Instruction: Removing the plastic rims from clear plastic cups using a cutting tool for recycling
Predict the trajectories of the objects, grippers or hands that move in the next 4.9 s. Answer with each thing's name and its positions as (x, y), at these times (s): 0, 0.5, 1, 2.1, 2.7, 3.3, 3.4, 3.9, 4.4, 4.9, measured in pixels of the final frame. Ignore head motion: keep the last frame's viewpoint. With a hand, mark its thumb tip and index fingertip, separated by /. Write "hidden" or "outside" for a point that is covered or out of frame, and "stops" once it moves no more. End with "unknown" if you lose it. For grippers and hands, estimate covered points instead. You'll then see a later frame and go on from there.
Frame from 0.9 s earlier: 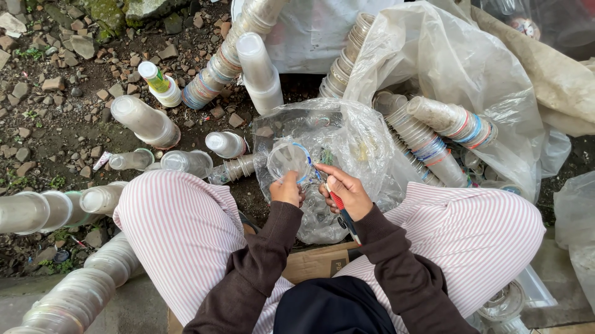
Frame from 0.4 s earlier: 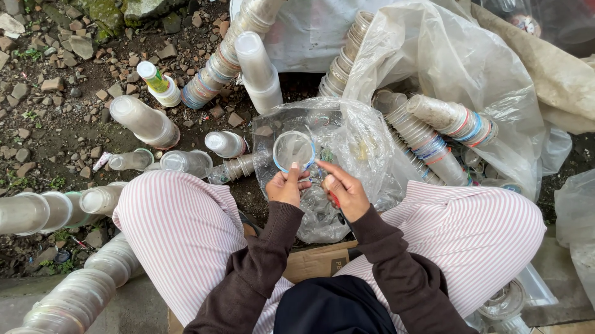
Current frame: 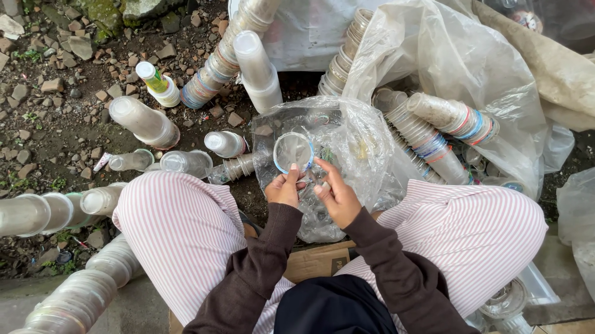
left hand: (295, 167)/(297, 180) (299, 172)/(298, 181) (302, 175)/(302, 182) (295, 176)/(295, 181) (296, 175)/(298, 180) (297, 172)/(297, 179) (297, 170)/(297, 178) (297, 173)/(296, 178) (300, 172)/(296, 176) (305, 180)/(301, 184)
right hand: (318, 185)/(318, 159) (310, 192)/(312, 169) (322, 179)/(314, 173) (312, 197)/(307, 181) (315, 190)/(310, 168) (311, 191)/(304, 182) (310, 189)/(304, 180) (317, 184)/(312, 166) (313, 194)/(313, 166) (313, 191)/(315, 178)

